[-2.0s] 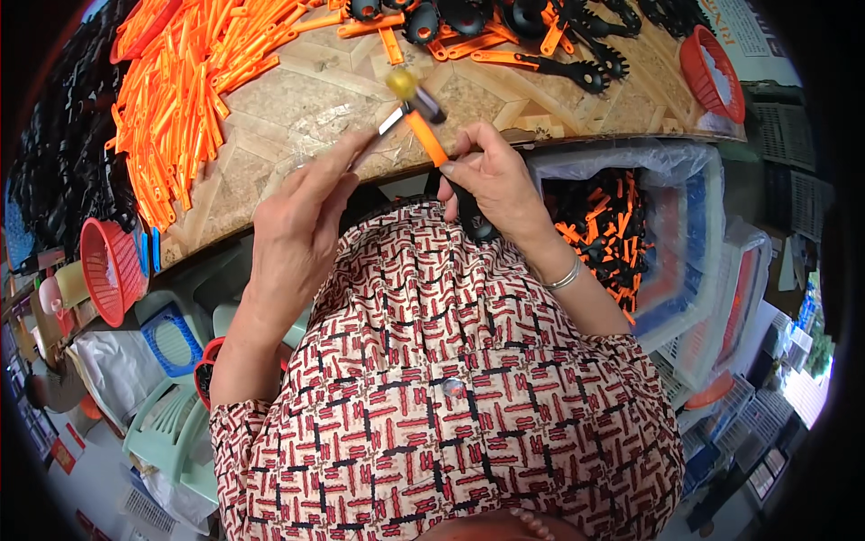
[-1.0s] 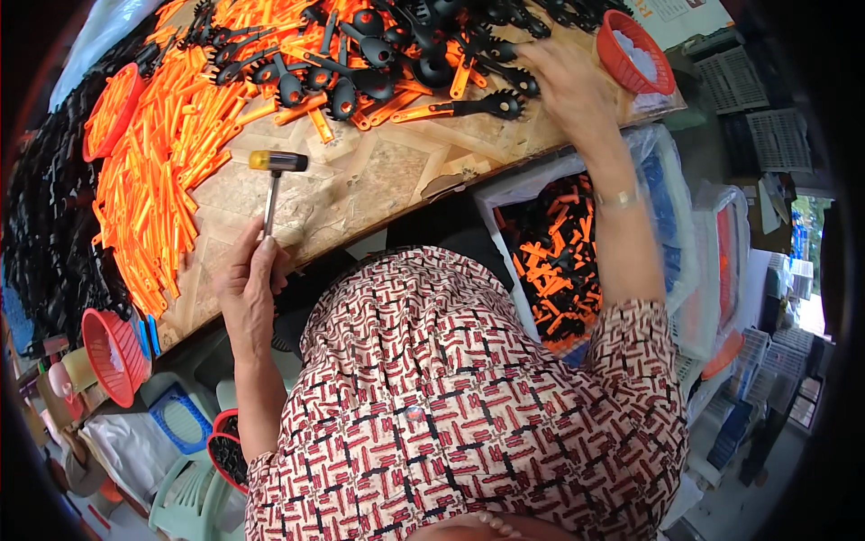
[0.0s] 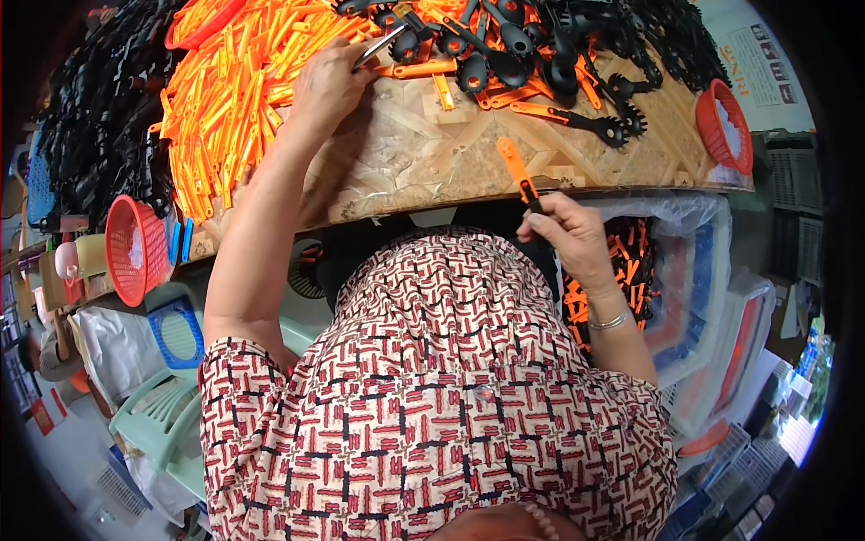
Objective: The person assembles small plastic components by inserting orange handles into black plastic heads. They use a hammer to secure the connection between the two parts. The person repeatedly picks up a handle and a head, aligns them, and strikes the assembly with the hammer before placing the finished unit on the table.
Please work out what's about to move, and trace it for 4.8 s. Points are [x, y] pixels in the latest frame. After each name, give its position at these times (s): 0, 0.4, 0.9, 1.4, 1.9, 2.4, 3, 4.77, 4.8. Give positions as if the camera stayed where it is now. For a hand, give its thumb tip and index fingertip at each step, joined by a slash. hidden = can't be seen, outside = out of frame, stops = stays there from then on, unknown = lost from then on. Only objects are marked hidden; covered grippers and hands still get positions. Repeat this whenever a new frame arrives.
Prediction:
small mallet with yellow and black head: [372, 51] [431, 91] [440, 155] [468, 157] [474, 170] [406, 139] [432, 166] [338, 105] [340, 104]
black utensil with orange handle: [534, 203] [495, 214] [480, 206] [482, 207] [480, 205] [480, 203] [477, 203] hidden hidden
black pasta server with orange handle: [573, 120] [573, 120] [573, 120] [573, 120] [573, 120] [573, 120] [573, 120] [485, 205] [485, 206]
left hand: [373, 69]/[366, 59] [428, 94]/[442, 74] [439, 178]/[446, 160] [467, 181]/[466, 170] [468, 181]/[474, 164] [402, 175]/[412, 133] [382, 201]/[418, 167] [338, 117]/[334, 102] [336, 116]/[332, 102]
right hand: [532, 215]/[527, 216] [493, 225]/[487, 223] [487, 211]/[477, 219] [481, 208]/[477, 225] [478, 206]/[473, 224] [475, 200]/[468, 220] [471, 202]/[464, 220] [483, 219]/[489, 220] [482, 218]/[488, 219]

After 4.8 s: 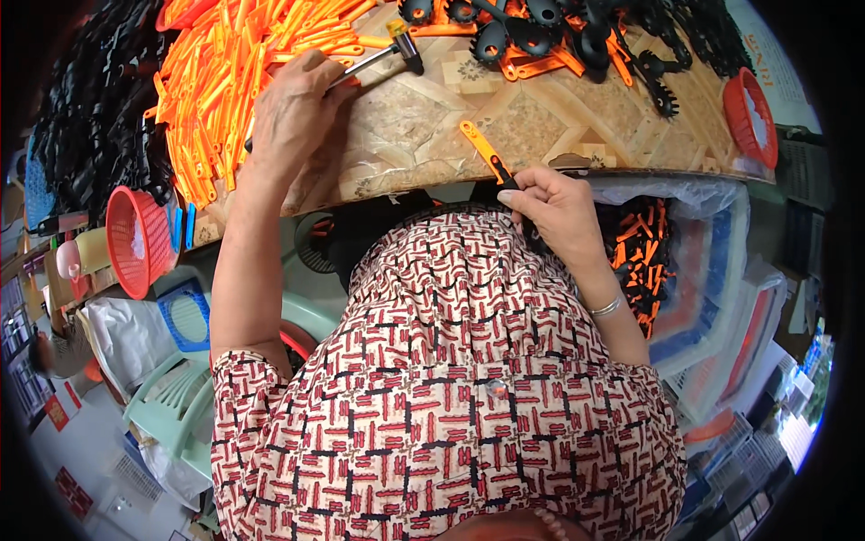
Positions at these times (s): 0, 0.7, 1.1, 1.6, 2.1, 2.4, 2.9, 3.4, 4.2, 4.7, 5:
small mallet with yellow and black head: [347, 74] [499, 140] [498, 128] [512, 148] [501, 125] [432, 113] [439, 143] [446, 166] [300, 127] [313, 88] [345, 86]
black utensil with orange handle: hidden hidden hidden hidden hidden hidden hidden hidden [483, 3] [488, 15] [521, 188]
left hand: [344, 87]/[339, 73] [494, 154]/[492, 139] [488, 152]/[492, 137] [494, 161]/[512, 146] [486, 128]/[493, 108] [410, 153]/[430, 104] [407, 179]/[432, 147] [399, 202]/[429, 174] [315, 133]/[314, 106] [321, 98]/[315, 81] [343, 93]/[330, 82]
right hand: [504, 195]/[510, 196] [500, 189]/[502, 188] [506, 194]/[505, 180] [503, 208]/[508, 190] [508, 207]/[502, 182] [506, 200]/[505, 171] [504, 200]/[503, 170] [500, 200]/[498, 171] [505, 26]/[509, 10] [503, 39]/[509, 25] [519, 203]/[516, 198]

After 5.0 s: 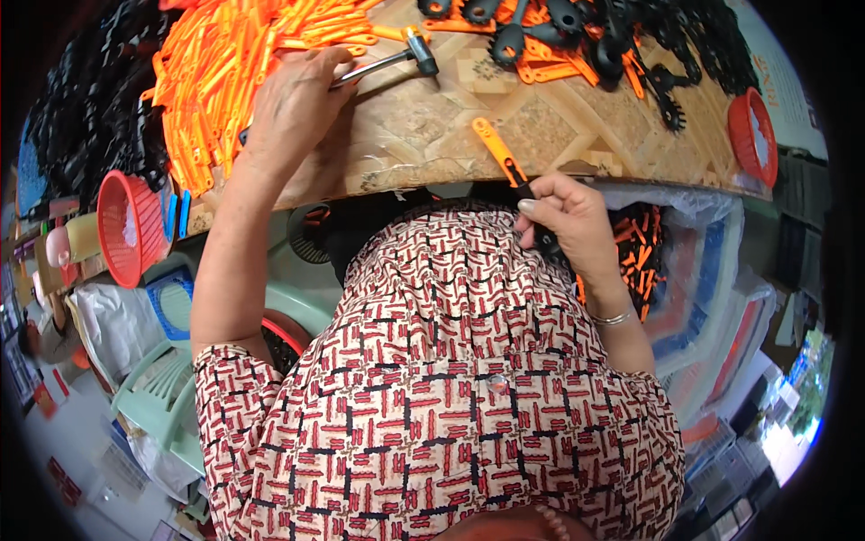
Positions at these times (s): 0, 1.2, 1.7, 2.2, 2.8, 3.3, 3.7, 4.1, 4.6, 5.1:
small mallet with yellow and black head: [351, 76] [461, 103] [424, 106] [474, 106] [473, 110] [440, 169] [461, 155] [475, 159] [310, 103] [345, 52]
black utensil with orange handle: [524, 189] [506, 183] [505, 182] [507, 181] [504, 181] [502, 179] [502, 177] [505, 178] hidden hidden
left hand: [350, 82]/[337, 70] [488, 128]/[483, 110] [445, 133]/[439, 103] [506, 127]/[492, 108] [497, 129]/[484, 110] [421, 189]/[440, 153] [403, 183]/[449, 154] [429, 186]/[464, 154] [328, 95]/[326, 77] [353, 62]/[346, 43]
right hand: [523, 204]/[519, 199] [500, 189]/[495, 207] [504, 175]/[499, 202] [503, 173]/[497, 201] [505, 166]/[496, 200] [499, 170]/[495, 198] [496, 173]/[491, 195] [502, 180]/[495, 198] [596, 89]/[593, 87] [551, 3]/outside

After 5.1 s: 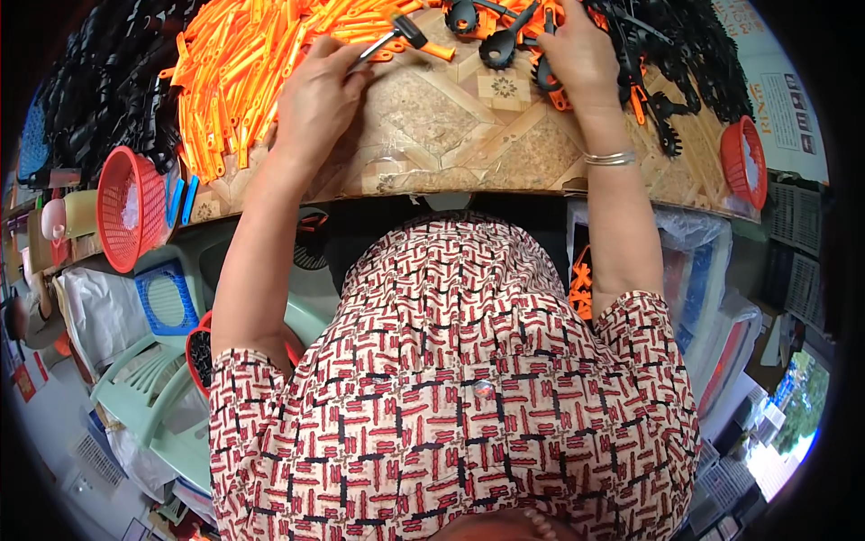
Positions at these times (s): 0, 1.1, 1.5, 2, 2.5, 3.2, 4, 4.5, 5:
small mallet with yellow and black head: [362, 58] [484, 116] [479, 123] [466, 155] [462, 151] [292, 118] [320, 57] [387, 58] [409, 65]
black utensil with orange handle: [550, 27] [512, 196] [504, 190] [512, 189] [515, 195] hidden hidden hidden hidden
black plastic utensil head: hidden hidden hidden hidden hidden [535, 21] [550, 166] [518, 192] [510, 193]
left hand: [368, 68]/[364, 49] [501, 144]/[494, 132] [488, 140]/[485, 113] [437, 184]/[472, 146] [419, 168]/[443, 141] [332, 126]/[328, 109] [340, 69]/[340, 51] [386, 71]/[389, 51] [422, 92]/[432, 85]
right hand: [556, 30]/outside [511, 207]/[513, 180] [509, 205]/[507, 176] [515, 194]/[512, 169] [518, 203]/[523, 163] [540, 27]/[549, 2] [545, 164]/[543, 161] [515, 198]/[513, 191] [510, 197]/[503, 195]

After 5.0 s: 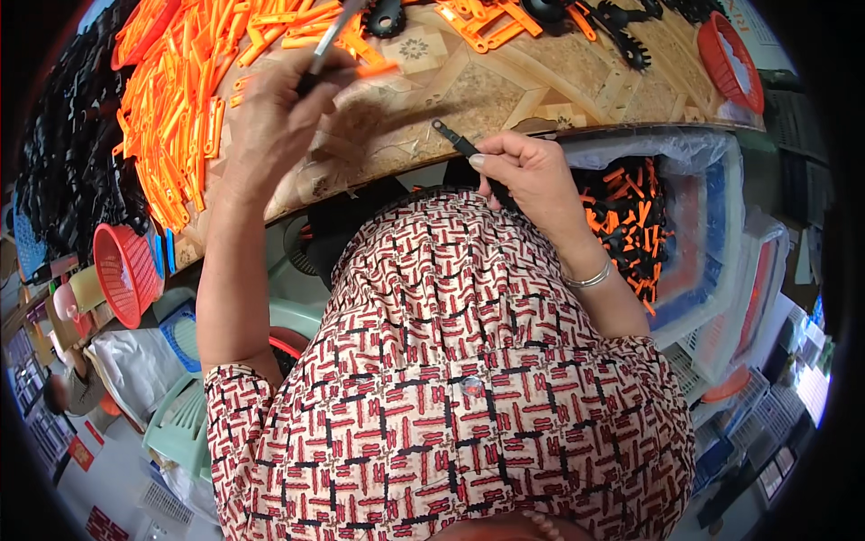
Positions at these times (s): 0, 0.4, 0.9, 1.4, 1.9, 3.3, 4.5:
small mallet with yellow and black head: [318, 61] [385, 90] [295, 52] [253, 59] [281, 37] hidden [282, 83]
black plastic utensil head: [476, 156] [487, 159] [497, 117] [524, 94] [577, 70] [466, 82] [442, 120]
orange handle piece: [372, 70] [408, 118] [337, 112] [275, 111] stops
left hand: [342, 82]/[350, 71] [392, 113]/[390, 102] [312, 58]/[313, 36] [267, 71]/[270, 54] [296, 49]/[284, 32] [331, 37]/[332, 21] [397, 124]/[410, 100]
right hand: [475, 160]/[469, 160] [484, 166]/[482, 164] [496, 117]/[491, 104] [527, 98]/[521, 85] [574, 73]/[571, 63] [461, 83]/[456, 89] [443, 123]/[449, 117]

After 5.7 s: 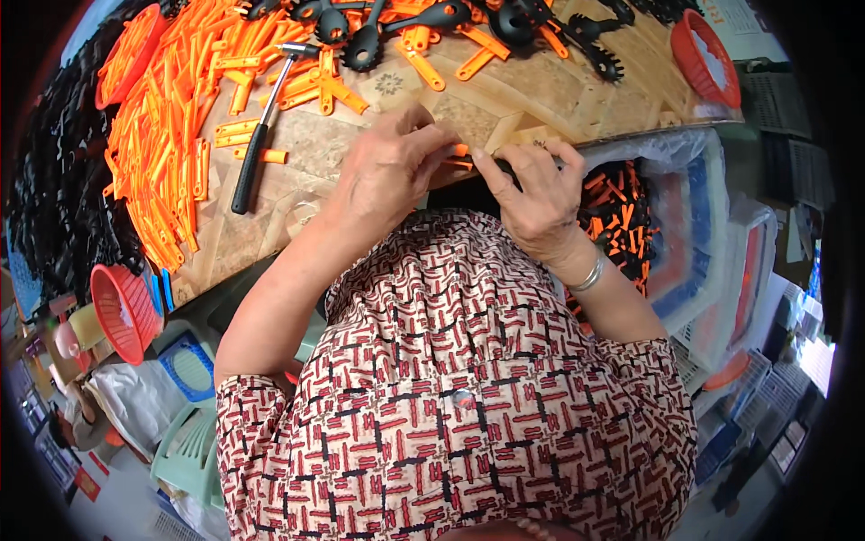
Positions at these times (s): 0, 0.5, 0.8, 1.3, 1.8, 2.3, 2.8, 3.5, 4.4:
small mallet with yellow and black head: [264, 122] [264, 122] [264, 122] [260, 116] [387, 183] [356, 198] [254, 170] [267, 163] [339, 73]
black plastic utensil head: [484, 165] [481, 164] [488, 160] [495, 188] [474, 182] [467, 179] hidden hidden hidden
orange handle piece: [451, 151] [451, 152] [449, 139] [456, 158] [434, 154] [434, 158] hidden hidden hidden
black utensil with orange handle: hidden hidden hidden hidden hidden hidden hidden outside [470, 102]
left hand: [442, 152]/[451, 135] [448, 159]/[459, 142] [454, 143]/[461, 107] [263, 141]/[244, 134] [343, 225]/[362, 183] [333, 232]/[343, 198] [266, 196]/[250, 168] [273, 193]/[261, 169] [335, 93]/[328, 69]
right hand: [505, 180]/[485, 152] [493, 184]/[486, 157] [496, 188]/[474, 154] [502, 208]/[490, 181] [482, 198]/[476, 178] [483, 199]/[473, 176] [621, 143]/[629, 117] [400, 35]/[397, 24] [487, 108]/[475, 121]

